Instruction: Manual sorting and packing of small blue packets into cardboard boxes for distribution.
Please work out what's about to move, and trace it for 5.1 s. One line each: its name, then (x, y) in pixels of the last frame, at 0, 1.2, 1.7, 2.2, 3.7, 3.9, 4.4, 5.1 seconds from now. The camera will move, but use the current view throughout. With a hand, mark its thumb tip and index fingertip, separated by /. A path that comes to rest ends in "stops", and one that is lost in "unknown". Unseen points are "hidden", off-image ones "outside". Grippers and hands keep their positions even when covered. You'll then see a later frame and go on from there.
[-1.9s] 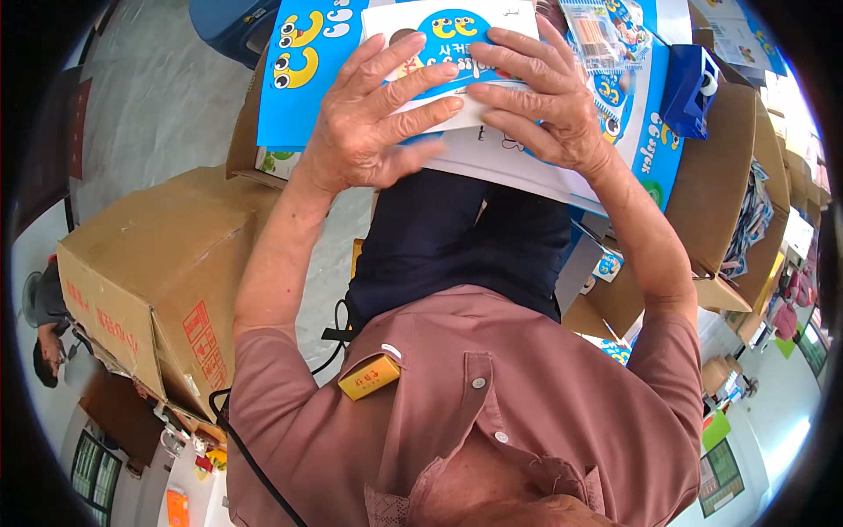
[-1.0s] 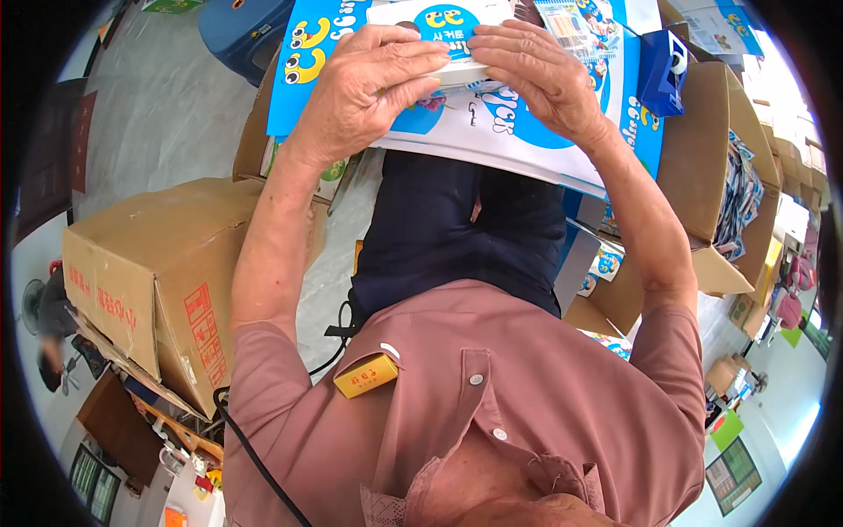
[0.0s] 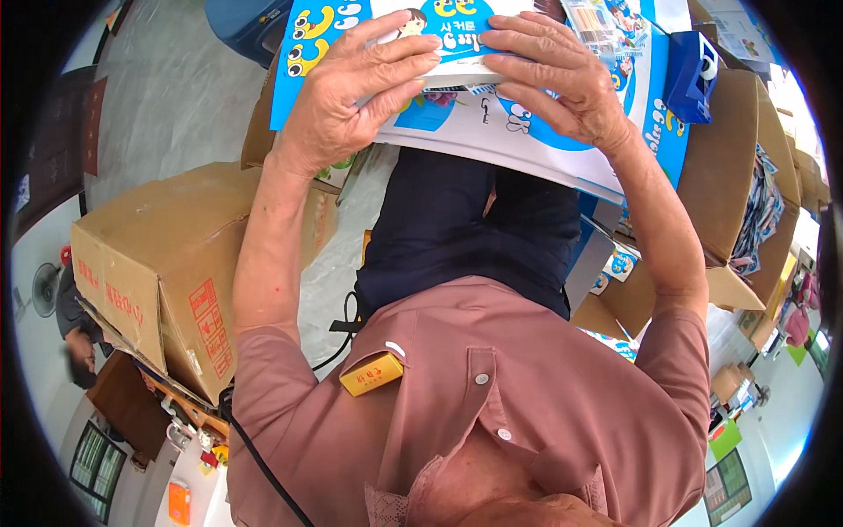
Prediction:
filled white and blue CC Stick box: (450, 37) (443, 40) (434, 40) (417, 54) (448, 44) (456, 33) (465, 30) (466, 23)
left hand: (412, 87)/(438, 62) (401, 96)/(418, 83) (402, 89)/(423, 59) (415, 80)/(419, 53) (427, 108)/(434, 78) (448, 94)/(462, 69) (453, 87)/(463, 68) (452, 80)/(461, 62)
right hand: (502, 93)/(490, 64) (455, 86)/(458, 67) (449, 86)/(441, 56) (419, 84)/(411, 43) (492, 92)/(478, 74) (506, 87)/(497, 73) (712, 120)/(723, 122) (708, 119)/(697, 113)

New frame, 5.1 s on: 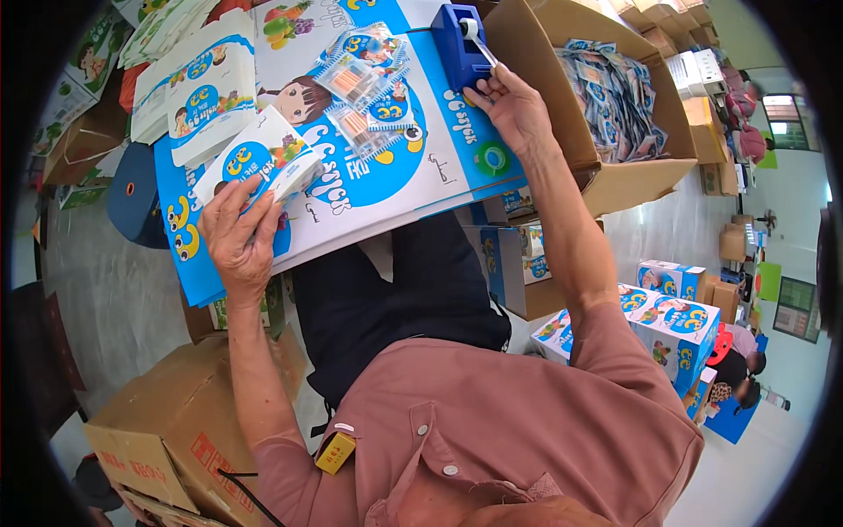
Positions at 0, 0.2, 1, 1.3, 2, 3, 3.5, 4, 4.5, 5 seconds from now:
filled white and blue CC Stick box: (261, 161) (261, 162) (257, 169) (258, 166) (256, 170) (568, 281) (526, 275) (546, 275) hidden hidden
white and blue folding box with lid: (188, 72) (188, 72) (188, 72) (188, 72) (188, 72) (188, 72) (188, 72) (188, 72) (188, 72) (195, 57)
strip of clear tape: (485, 53) (485, 59) (293, 200) (286, 198) hidden hidden hidden hidden hidden hidden
left hand: (279, 207)/(273, 192) (277, 206)/(273, 195) (287, 197)/(241, 168) (286, 204)/(259, 175) (292, 205)/(267, 178) (224, 209)/(211, 200) (218, 224)/(211, 221) (228, 218)/(220, 217) (214, 197)/(202, 197) (144, 88)/(120, 112)
right hand: (502, 67)/(490, 71) (504, 79)/(491, 81) (309, 191)/(298, 198) (293, 193)/(286, 200) (281, 179)/(245, 145) (577, 263)/(568, 271) (534, 256)/(551, 265) (520, 276)/(524, 278) (534, 263)/(527, 257) (253, 46)/(283, 36)

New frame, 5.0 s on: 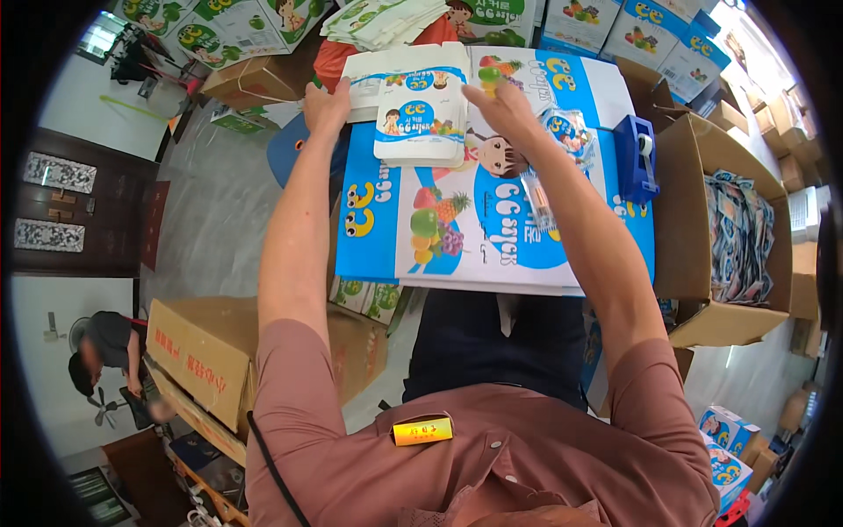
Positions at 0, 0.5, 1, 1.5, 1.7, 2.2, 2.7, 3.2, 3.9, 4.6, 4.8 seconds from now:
white and blue folding box with lid: (402, 72) (382, 61) (408, 125) (442, 205) (450, 202) (440, 213) (442, 209) (454, 207) (462, 226) (479, 251) (460, 290)
left hand: (344, 76)/(311, 84) (357, 56)/(328, 70) (367, 135)/(306, 131) (401, 217)/(361, 179) (410, 223)/(378, 174) (397, 204)/(397, 168) (428, 225)/(407, 181) (435, 222)/(416, 174) (444, 218)/(431, 191) (472, 309)/(460, 296) (453, 325)/(430, 289)
right hand: (461, 90)/(484, 89) (409, 76)/(455, 62) (495, 99)/(501, 94) (469, 209)/(512, 168) (460, 209)/(512, 165) (457, 227)/(495, 169) (466, 204)/(470, 192) (482, 190)/(491, 164) (476, 212)/(482, 177) (538, 244)/(531, 214) (510, 312)/(509, 228)

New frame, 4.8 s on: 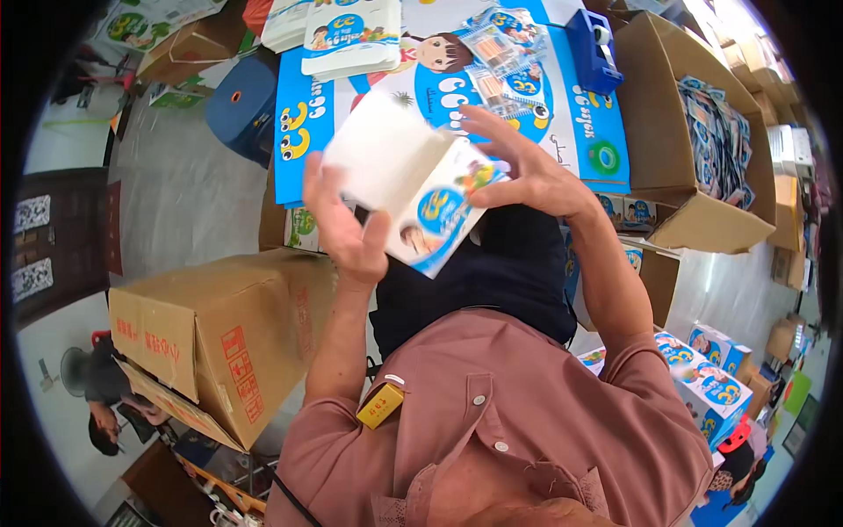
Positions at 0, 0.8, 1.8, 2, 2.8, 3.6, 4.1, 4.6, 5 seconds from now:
white and blue folding box with lid: (415, 184) (363, 96) (307, 148) (305, 148) (339, 121) (347, 91) stops
handful of small blue packets: hidden hidden (729, 123) (734, 127) (764, 111) (495, 47) (521, 52) stops
stack of small blue packets: hidden hidden hidden hidden hidden hidden hidden (513, 136) (474, 120)
left hand: (412, 226)/(379, 185) (343, 130)/(311, 111) (238, 189)/(254, 176) (253, 182)/(267, 171) (280, 170)/(280, 162) (501, 162)/(480, 127) (493, 88)/(458, 67) (496, 102)/(502, 106) (488, 121)/(481, 112)
right hand: (477, 203)/(465, 118) (421, 141)/(430, 119) (725, 146)/(728, 115) (729, 147)/(733, 120) (771, 136)/(774, 105) (524, 80)/(476, 36) (547, 38)/(554, 5) (530, 122)/(530, 99) (567, 48)/(550, 21)

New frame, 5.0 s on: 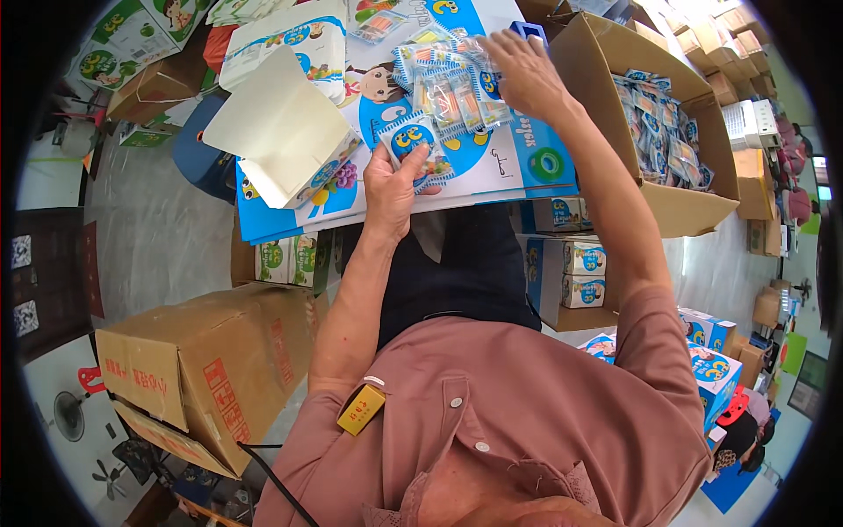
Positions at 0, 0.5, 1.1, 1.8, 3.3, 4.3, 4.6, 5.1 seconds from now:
stack of small blue packets: (415, 145) (429, 155) (407, 162) (412, 156) (417, 164) (444, 185) (429, 172) (427, 178)
left hand: (427, 144)/(421, 136) (433, 159)/(433, 138) (417, 170)/(409, 150) (426, 167)/(414, 142) (436, 179)/(417, 153) (443, 185)/(420, 148) (445, 187)/(419, 154) (449, 188)/(424, 148)
right hand: (502, 61)/(483, 37) (468, 133)/(459, 115) (518, 92)/(519, 73) (500, 114)/(504, 103) (511, 87)/(521, 90) (446, 93)/(464, 98) (450, 105)/(462, 101) (464, 125)/(465, 113)

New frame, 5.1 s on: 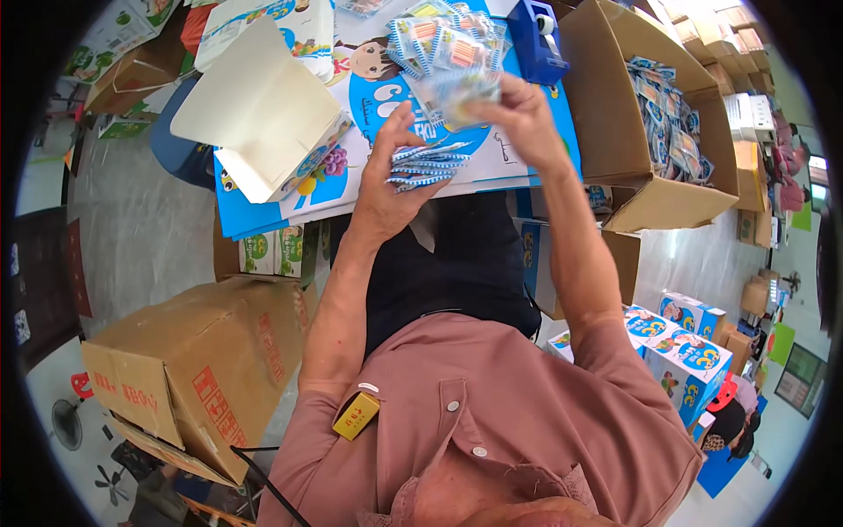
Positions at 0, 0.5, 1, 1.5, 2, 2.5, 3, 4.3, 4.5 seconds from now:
stack of small blue packets: (425, 165) (433, 157) (429, 156) (429, 153) (430, 157) (438, 159) (433, 156) (430, 137) (430, 128)
left hand: (448, 175)/(422, 131) (449, 173)/(415, 122) (448, 172)/(418, 128) (448, 172)/(419, 126) (446, 173)/(420, 129) (449, 182)/(426, 133) (445, 179)/(422, 131) (448, 165)/(389, 94) (454, 168)/(374, 83)
right hand: (466, 107)/(467, 94) (471, 55)/(476, 31) (461, 64)/(450, 40) (438, 51)/(416, 22) (471, 45)/(452, 22) (415, 62)/(435, 49) (444, 41)/(439, 1) (446, 105)/(424, 90) (463, 90)/(412, 86)

